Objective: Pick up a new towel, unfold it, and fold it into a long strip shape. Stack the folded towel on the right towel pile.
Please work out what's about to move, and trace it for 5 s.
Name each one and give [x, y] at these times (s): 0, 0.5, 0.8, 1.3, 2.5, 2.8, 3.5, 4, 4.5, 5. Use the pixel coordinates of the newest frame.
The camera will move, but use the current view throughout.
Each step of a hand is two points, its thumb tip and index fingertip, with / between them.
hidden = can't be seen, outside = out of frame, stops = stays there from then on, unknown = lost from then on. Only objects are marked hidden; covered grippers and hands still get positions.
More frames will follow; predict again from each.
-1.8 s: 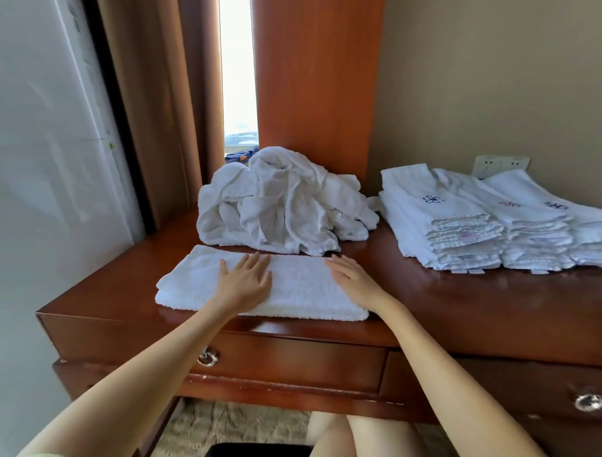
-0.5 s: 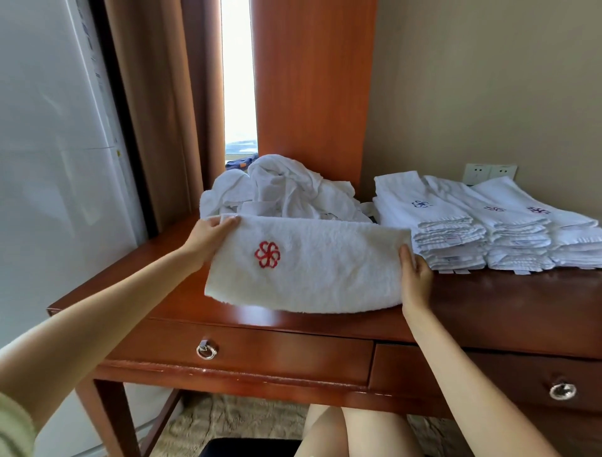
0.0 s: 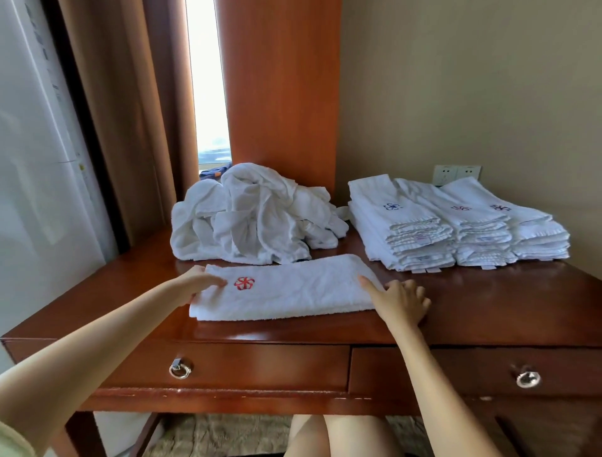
white towel with red flower logo: [287, 288] [370, 241] [477, 188] [512, 160] [486, 198] [491, 191] [485, 193] stops
right hand: [361, 276]/[386, 288] [435, 192]/[450, 177] [544, 131]/[553, 116] [530, 106]/[529, 94] [465, 193]/[463, 184] [491, 209]/[488, 198] [501, 246]/[503, 232] [359, 251]/[356, 262] [303, 238]/[303, 231] [294, 245]/[288, 237]

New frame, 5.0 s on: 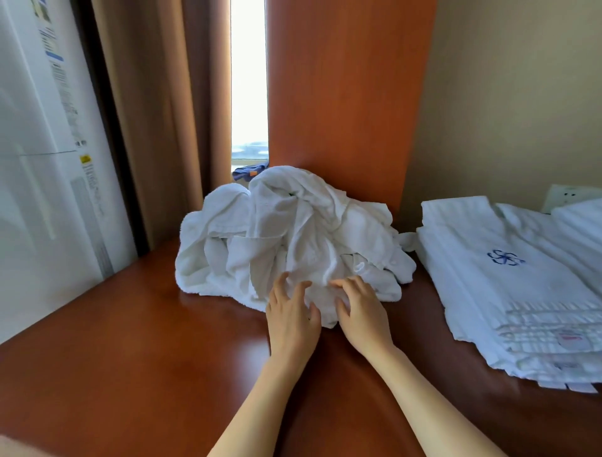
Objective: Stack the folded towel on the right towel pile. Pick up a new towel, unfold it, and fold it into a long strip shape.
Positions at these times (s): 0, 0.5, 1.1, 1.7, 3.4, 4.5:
white towel with red flower logo: hidden [278, 228] [292, 236] [286, 257] [317, 244] [352, 303]
left hand: [310, 304]/[308, 279] [281, 234]/[242, 207] [289, 286]/[283, 291] [290, 278]/[271, 233] [310, 324]/[323, 286] [356, 265]/[354, 211]
right hand: [337, 295]/[330, 281] [340, 300]/[330, 283] [338, 299]/[328, 284] [331, 296]/[332, 275] [381, 290]/[377, 229] [417, 368]/[420, 339]

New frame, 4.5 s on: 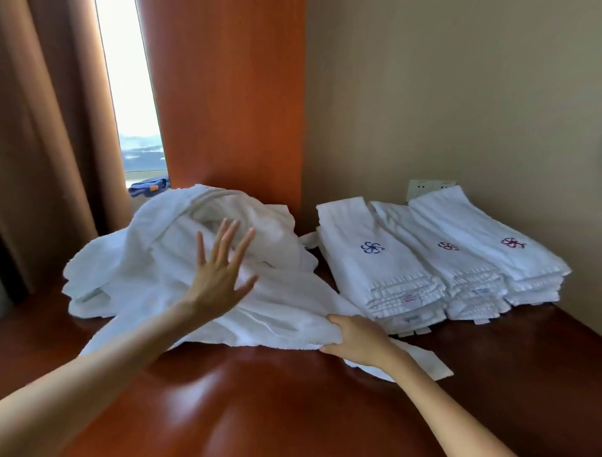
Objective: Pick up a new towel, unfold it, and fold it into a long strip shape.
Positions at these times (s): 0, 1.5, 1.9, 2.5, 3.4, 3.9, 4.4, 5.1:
white towel with red flower logo: [263, 306] [246, 388] [249, 428] [232, 425] outside [219, 435] [223, 443] [265, 388]
left hand: [261, 274]/[252, 228] [22, 454]/[49, 425] [23, 412]/[14, 400] outside [202, 399]/[187, 354] [200, 358]/[194, 326] [322, 340]/[311, 310] [302, 293]/[296, 291]
right hand: [318, 347]/[320, 323] [290, 401]/[305, 345] [224, 391]/[236, 355] [225, 392]/[235, 352] [329, 355]/[349, 349] [334, 329]/[323, 313] [373, 343]/[394, 351] [352, 295]/[356, 287]

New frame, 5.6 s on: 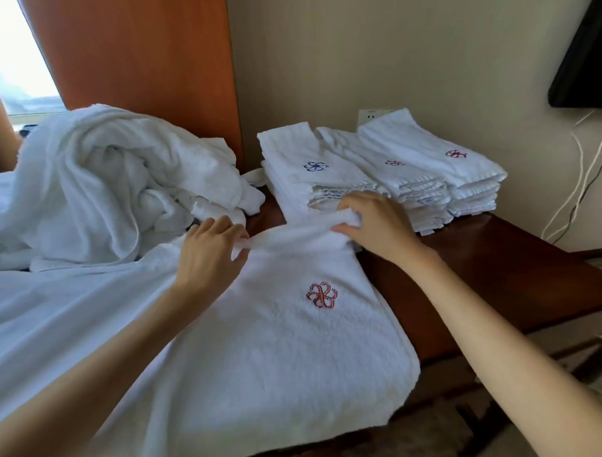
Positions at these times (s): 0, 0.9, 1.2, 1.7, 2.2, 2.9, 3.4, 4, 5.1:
white towel with red flower logo: [183, 344] [148, 374] [150, 377] [152, 375] [157, 370] [156, 375] [152, 385] [217, 377] [226, 365]
left hand: [243, 250]/[240, 240] [237, 305]/[250, 288] [245, 302]/[257, 283] [248, 301]/[259, 285] [255, 305]/[265, 292] [263, 310]/[267, 290] [261, 323]/[254, 322] [134, 320]/[123, 274] [43, 325]/[93, 280]
right hand: [331, 227]/[339, 214] [356, 272]/[346, 256] [357, 253]/[341, 253] [363, 271]/[355, 264] [379, 255]/[379, 253] [391, 278]/[373, 258] [380, 279]/[372, 249] [363, 281]/[354, 253] [135, 291]/[129, 271]

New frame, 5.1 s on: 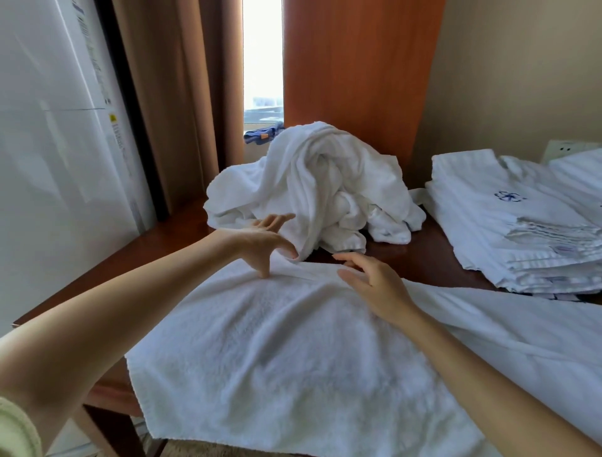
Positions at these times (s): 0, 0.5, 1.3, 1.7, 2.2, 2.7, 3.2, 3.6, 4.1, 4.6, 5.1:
white towel with red flower logo: [395, 358] [402, 364] [395, 375] [395, 366] [394, 373] [372, 372] [363, 363] [366, 362] [363, 360] [383, 367] [388, 370]
left hand: [268, 275]/[298, 252] [280, 271]/[288, 249] [172, 318]/[228, 288] [205, 303]/[248, 260] [256, 296]/[261, 275] [419, 325]/[423, 295] [508, 365]/[510, 316] [510, 365]/[514, 328] [508, 368]/[531, 337] outside outside
right hand: [338, 269]/[333, 253] [337, 280]/[330, 250] [350, 318]/[321, 289] [328, 308]/[307, 279] [327, 311]/[307, 284] [470, 335]/[441, 300] outside/[595, 316] outside [582, 348]/[569, 312] outside outside

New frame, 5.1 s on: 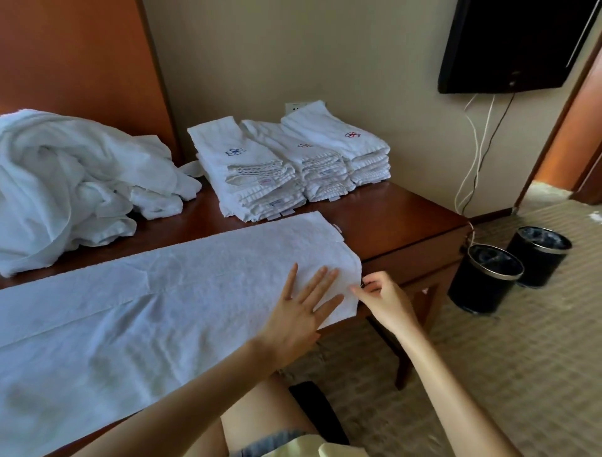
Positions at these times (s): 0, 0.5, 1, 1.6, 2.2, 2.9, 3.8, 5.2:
white towel with red flower logo: [150, 320] [159, 321] [159, 302] [155, 301] [129, 300] [142, 285] [122, 294] [108, 293]
left hand: [319, 330]/[340, 288] [321, 340]/[322, 313] [267, 236]/[270, 252] [272, 250]/[263, 252] [207, 277]/[203, 292] [209, 235]/[204, 238] [138, 271]/[127, 271] outside
right hand: [347, 285]/[359, 280] [362, 265]/[366, 257] [343, 270]/[331, 244] [309, 264]/[306, 259] [310, 206]/[328, 216] [319, 201]/[324, 206] [273, 229]/[274, 215] outside

